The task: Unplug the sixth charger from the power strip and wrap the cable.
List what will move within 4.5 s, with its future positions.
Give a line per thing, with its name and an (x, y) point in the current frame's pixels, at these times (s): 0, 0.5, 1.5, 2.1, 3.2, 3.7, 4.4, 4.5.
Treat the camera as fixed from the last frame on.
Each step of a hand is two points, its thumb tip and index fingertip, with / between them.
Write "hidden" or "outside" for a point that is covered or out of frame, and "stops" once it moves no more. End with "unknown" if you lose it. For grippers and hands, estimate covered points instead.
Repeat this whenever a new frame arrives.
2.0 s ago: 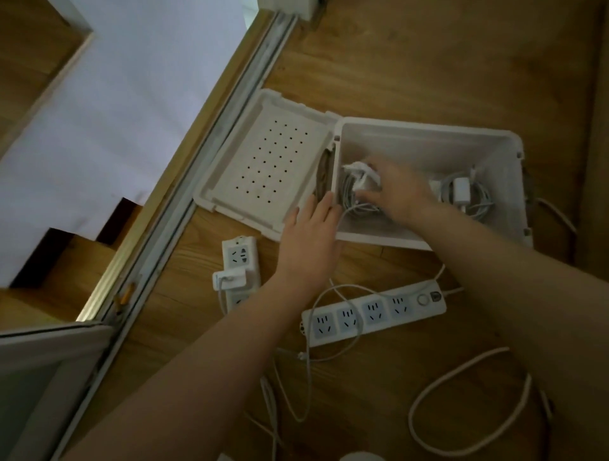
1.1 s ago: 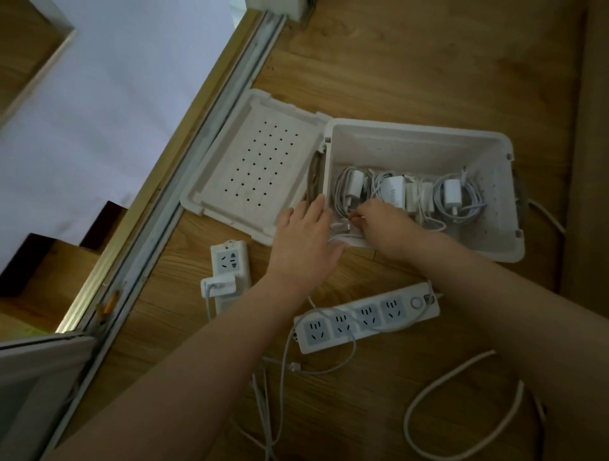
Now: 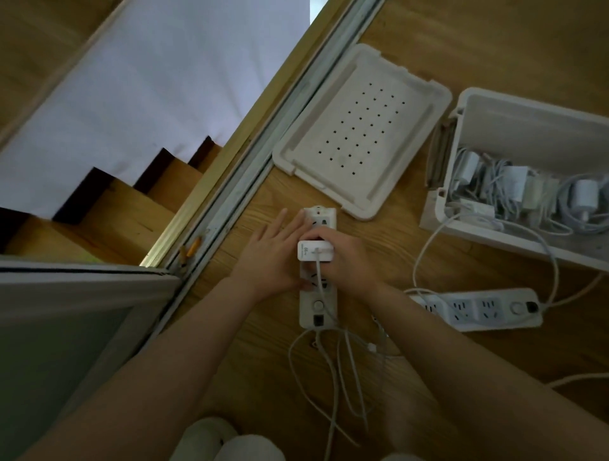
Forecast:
white charger with long cable: (315, 251) (315, 250) (400, 220) (500, 207) hidden hidden hidden hidden
left hand: (315, 281)/(312, 213) (312, 282)/(315, 210) (311, 286)/(327, 230) (510, 66)/(526, 155) unknown
right hand: (303, 259)/(299, 240) (303, 260)/(298, 236) (368, 237)/(374, 199) (456, 199)/(442, 180) unknown

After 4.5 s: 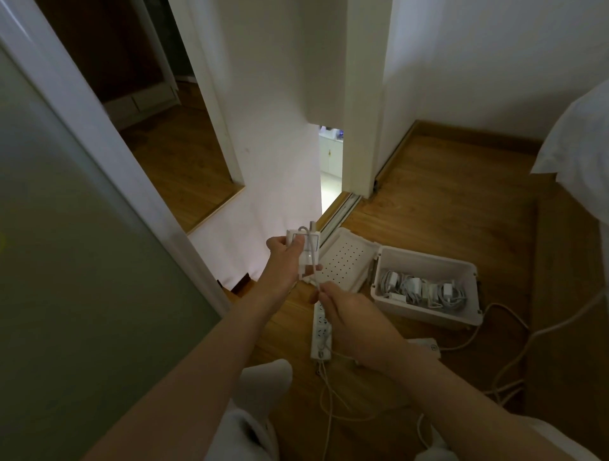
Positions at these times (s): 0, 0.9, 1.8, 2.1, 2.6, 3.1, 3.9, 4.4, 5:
white charger with long cable: (304, 247) (303, 284) (314, 242) (319, 237) (317, 300) (311, 264) (328, 235) (335, 296) (314, 268)
left hand: (300, 233)/(292, 235) (319, 257)/(313, 274) (309, 230)/(319, 237) (309, 225)/(332, 229) (336, 277)/(329, 287) (318, 264)/(307, 255) (316, 223)/(341, 227) (355, 268)/(344, 287) (323, 267)/(311, 260)
right hand: (317, 288)/(307, 295) (351, 284)/(362, 298) (311, 290)/(304, 278) (318, 291)/(317, 297) (339, 296)/(339, 293) (338, 276)/(335, 285) (338, 304)/(335, 312) (347, 290)/(354, 299) (348, 266)/(353, 282)

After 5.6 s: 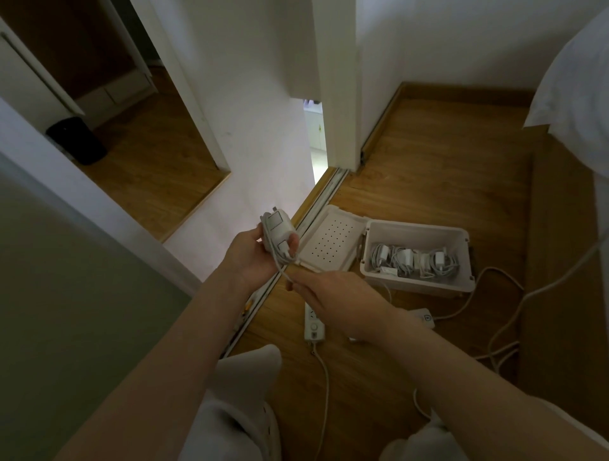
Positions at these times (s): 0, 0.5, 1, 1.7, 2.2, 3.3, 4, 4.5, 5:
white charger with long cable: (278, 229) (293, 247) (282, 282) (285, 226) (295, 236) (280, 225) (294, 208) (308, 278) (288, 258)
left hand: (270, 220)/(289, 219) (288, 224)/(309, 240) (295, 264)/(285, 269) (276, 216)/(292, 221) (285, 207)/(309, 216) (281, 216)/(273, 217) (272, 194)/(306, 194) (323, 254)/(319, 276) (306, 257)/(293, 254)
right hand: (291, 279)/(284, 279) (316, 273)/(329, 288) (318, 257)/(331, 268) (304, 270)/(293, 257) (329, 282)/(314, 281) (313, 261)/(304, 251) (308, 264)/(305, 286) (330, 264)/(329, 272) (332, 254)/(332, 262)

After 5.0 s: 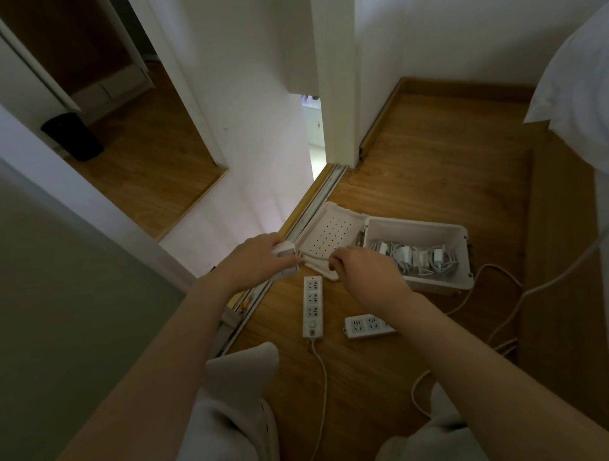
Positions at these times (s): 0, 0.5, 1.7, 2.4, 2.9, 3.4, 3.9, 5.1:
white charger with long cable: (285, 256) (278, 221) (296, 271) (303, 240) (322, 273) (312, 262) (314, 257) (306, 227)
left hand: (303, 255)/(290, 252) (284, 211)/(271, 209) (303, 245)/(299, 266) (319, 241)/(302, 231) (333, 241)/(331, 265) (322, 226)/(333, 254) (315, 217)/(332, 250) (291, 206)/(319, 227)
right hand: (329, 251)/(330, 260) (311, 274)/(294, 263) (318, 266)/(320, 271) (318, 242)/(311, 230) (367, 200)/(354, 215) (347, 219)/(336, 239) (346, 215)/(340, 231) (328, 228)/(328, 217)

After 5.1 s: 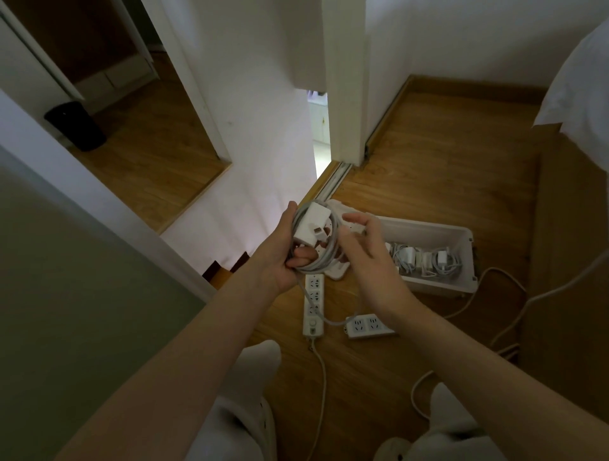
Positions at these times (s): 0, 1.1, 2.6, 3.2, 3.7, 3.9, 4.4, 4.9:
white charger with long cable: (312, 226) (291, 225) (322, 235) (330, 242) (307, 238) (310, 232) (314, 224) (329, 234)
left hand: (297, 203)/(325, 226) (282, 206)/(302, 217) (324, 212)/(338, 237) (330, 221)/(343, 239) (308, 219)/(315, 241) (308, 212)/(318, 232) (308, 199)/(333, 216) (325, 216)/(348, 236)
right hand: (335, 228)/(335, 216) (367, 217)/(362, 215) (334, 253)/(340, 243) (340, 238)/(341, 243) (343, 227)/(344, 235) (363, 207)/(356, 214) (360, 232)/(352, 232) (355, 242)/(354, 236)

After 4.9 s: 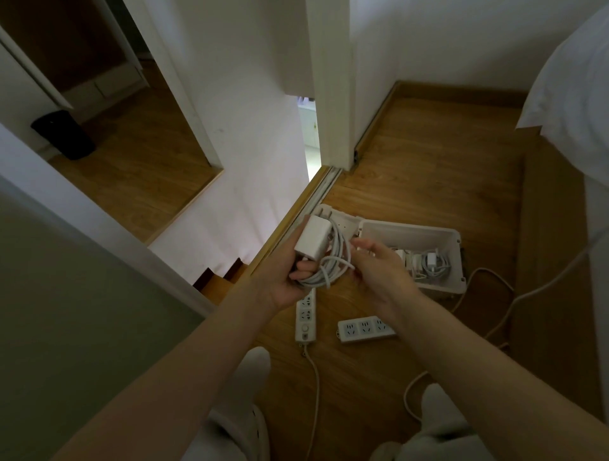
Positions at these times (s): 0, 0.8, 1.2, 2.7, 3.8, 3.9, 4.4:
white charger with long cable: (314, 240) (316, 245) (315, 245) (297, 244) (326, 231) (333, 230) (351, 241)
left hand: (310, 222)/(333, 241) (313, 222)/(336, 245) (313, 226)/(334, 246) (296, 229)/(307, 250) (327, 219)/(337, 222) (328, 219)/(336, 218) (323, 232)/(334, 243)
right hand: (340, 247)/(339, 241) (332, 271)/(329, 253) (340, 259)/(357, 237) (302, 274)/(309, 258) (320, 229)/(314, 248) (318, 232)/(316, 240) (333, 241)/(333, 244)

